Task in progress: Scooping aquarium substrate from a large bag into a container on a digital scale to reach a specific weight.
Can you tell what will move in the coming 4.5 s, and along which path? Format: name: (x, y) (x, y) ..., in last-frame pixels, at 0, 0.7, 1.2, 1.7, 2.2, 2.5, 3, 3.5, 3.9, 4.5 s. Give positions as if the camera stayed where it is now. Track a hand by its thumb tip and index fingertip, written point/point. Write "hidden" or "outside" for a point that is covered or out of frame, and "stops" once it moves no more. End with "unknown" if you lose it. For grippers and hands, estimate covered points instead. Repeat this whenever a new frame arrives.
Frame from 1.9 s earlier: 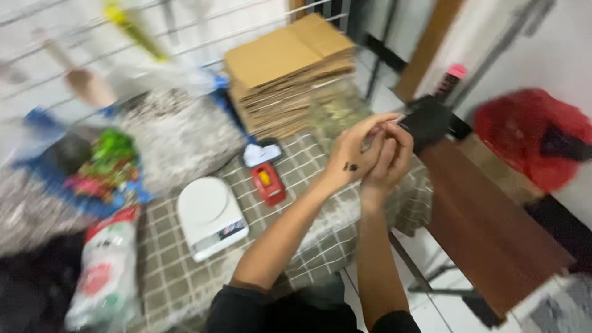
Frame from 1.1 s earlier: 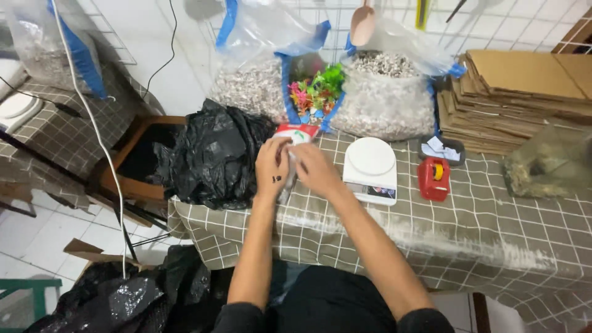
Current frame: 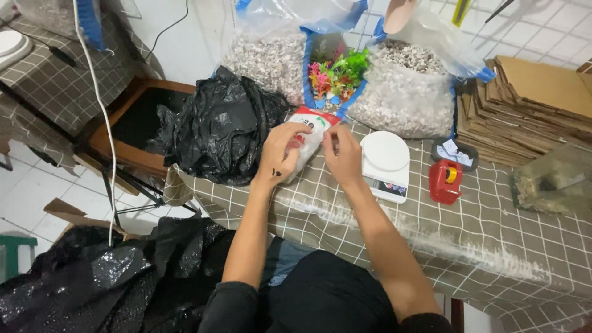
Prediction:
red and white pack of plastic bags: (305, 141) (311, 135) (314, 136) (316, 136) (313, 137) (315, 137) (312, 132) (322, 140) (343, 145) (343, 145)
small clear plastic bag: hidden hidden hidden hidden (304, 146) (306, 145) (314, 133) (423, 128) (386, 166) (384, 160)
left hand: (295, 147)/(312, 132) (292, 150)/(297, 144) (296, 144)/(307, 131) (299, 144)/(309, 133) (313, 153)/(301, 131) (313, 151)/(309, 126) (309, 146)/(300, 133) (302, 156)/(308, 134) (417, 141)/(418, 107) (386, 110)/(377, 126)
right hand: (326, 134)/(326, 137) (330, 133)/(329, 136) (312, 147)/(310, 145) (319, 138)/(319, 140) (319, 139)/(315, 141) (317, 136)/(319, 124) (336, 113)/(343, 102) (490, 107)/(507, 102) (425, 119)/(434, 109) (412, 124)/(419, 113)

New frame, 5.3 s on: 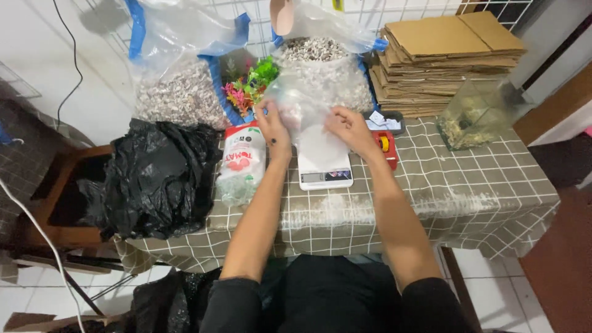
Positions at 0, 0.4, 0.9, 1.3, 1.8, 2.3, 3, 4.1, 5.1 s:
small clear plastic bag: (305, 120) (314, 105) (310, 98) (317, 106) (321, 97) (324, 94) (318, 96) (333, 104) (325, 106)
left hand: (269, 104)/(269, 102) (266, 107)/(270, 104) (271, 106)/(269, 105) (331, 131)/(323, 109) (323, 115)/(322, 116) (334, 121)/(332, 113) (333, 120)/(327, 109) (330, 120)/(322, 106) (314, 115)/(310, 107)
right hand: (324, 124)/(324, 113) (352, 100)/(370, 79) (346, 101)/(371, 80) (327, 127)/(327, 106) (325, 119)/(321, 115) (332, 111)/(341, 109) (327, 116)/(328, 114) (343, 111)/(350, 102) (336, 115)/(337, 109)

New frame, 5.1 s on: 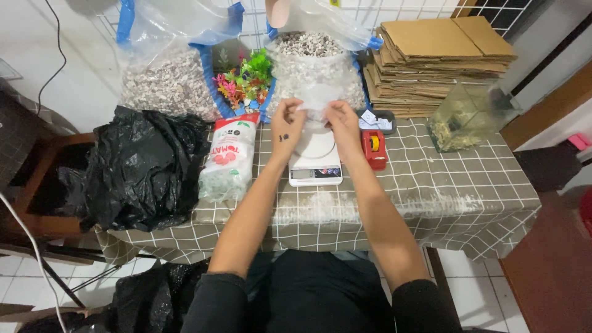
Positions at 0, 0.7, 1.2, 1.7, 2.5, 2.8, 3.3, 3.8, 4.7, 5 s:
small clear plastic bag: (316, 102) (316, 117) (308, 107) (311, 117) (307, 117) (320, 120) (311, 118) (315, 118) (322, 89) (325, 55)
left hand: (304, 110)/(301, 102) (320, 124)/(315, 99) (287, 105)/(289, 96) (304, 112)/(307, 103) (298, 112)/(298, 100) (311, 117)/(314, 117) (310, 115)/(310, 112) (306, 114)/(314, 112) (314, 108)/(318, 106) (306, 66)/(315, 66)
right hand: (327, 111)/(328, 105) (326, 107)/(325, 105) (315, 114)/(313, 114) (322, 111)/(324, 100) (307, 123)/(315, 103) (330, 106)/(342, 101) (322, 115)/(314, 116) (325, 114)/(320, 112) (327, 110)/(332, 107) (315, 81)/(327, 75)

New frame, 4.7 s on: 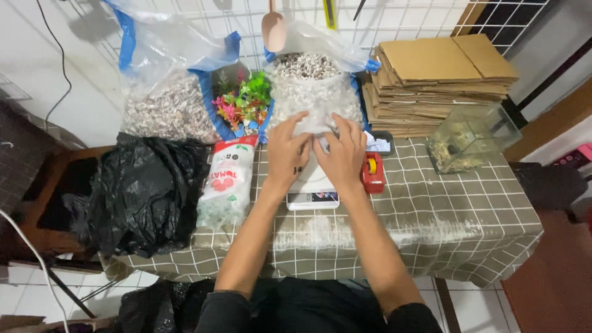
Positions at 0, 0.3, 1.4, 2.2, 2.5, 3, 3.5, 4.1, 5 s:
small clear plastic bag: (316, 120) (319, 87) (267, 74) (269, 65) (274, 63) (275, 61) (280, 65) (275, 63) (276, 61)
pink plastic scoop: (274, 25) (274, 25) (286, 35) (343, 81) (331, 84) (345, 82) (311, 80) (350, 79) (340, 82)
left hand: (308, 138)/(312, 137) (300, 98)/(309, 98) (258, 79)/(262, 67) (268, 68)/(267, 60) (288, 65)/(273, 60) (290, 74)/(273, 58) (288, 78)/(274, 54) (280, 71)/(273, 76) (283, 70)/(271, 54)
right hand: (321, 140)/(326, 137) (309, 113)/(321, 106) outside (332, 46)/(335, 55) (323, 54)/(323, 57) (352, 54)/(350, 63) (308, 43)/(306, 46) (347, 39)/(347, 44) (344, 54)/(343, 60)

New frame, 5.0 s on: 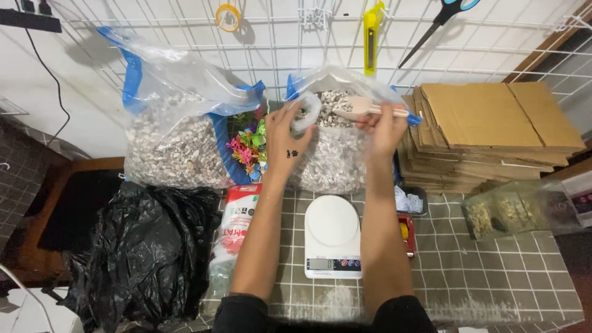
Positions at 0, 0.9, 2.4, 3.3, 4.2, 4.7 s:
small clear plastic bag: (306, 113) (305, 115) (308, 115) (292, 109) (298, 109) (307, 114)
pink plastic scoop: (366, 109) (333, 101) (340, 103) (329, 100) (364, 107) (370, 119)
left hand: (314, 125)/(301, 104) (314, 127)/(302, 103) (312, 123)/(301, 101) (291, 110)/(290, 113) (305, 113)/(297, 109) (295, 114)/(299, 104)
right hand: (384, 103)/(382, 108) (339, 104)/(337, 99) (359, 97)/(353, 100) (339, 113)/(333, 111) (377, 113)/(370, 113) (379, 109)/(389, 122)

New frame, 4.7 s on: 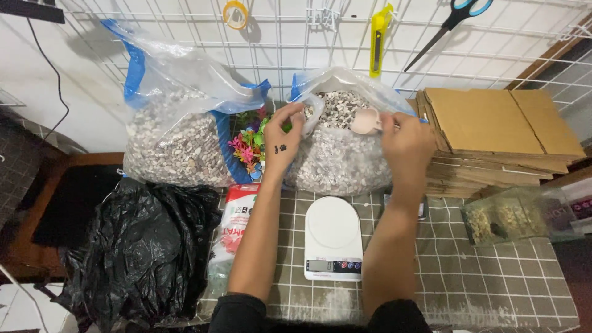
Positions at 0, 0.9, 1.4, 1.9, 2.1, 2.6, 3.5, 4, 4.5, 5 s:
pink plastic scoop: (373, 122) (351, 109) (370, 100) (331, 107) (364, 111) (375, 113) (376, 103) (345, 105) (351, 103) (358, 115)
right hand: (383, 112)/(392, 125) (366, 102)/(356, 105) (406, 92)/(381, 97) (331, 111)/(326, 107) (373, 97)/(362, 106) (387, 98)/(378, 108) (410, 95)/(388, 100) (362, 97)/(350, 99) (361, 97)/(353, 103) (379, 103)/(365, 111)

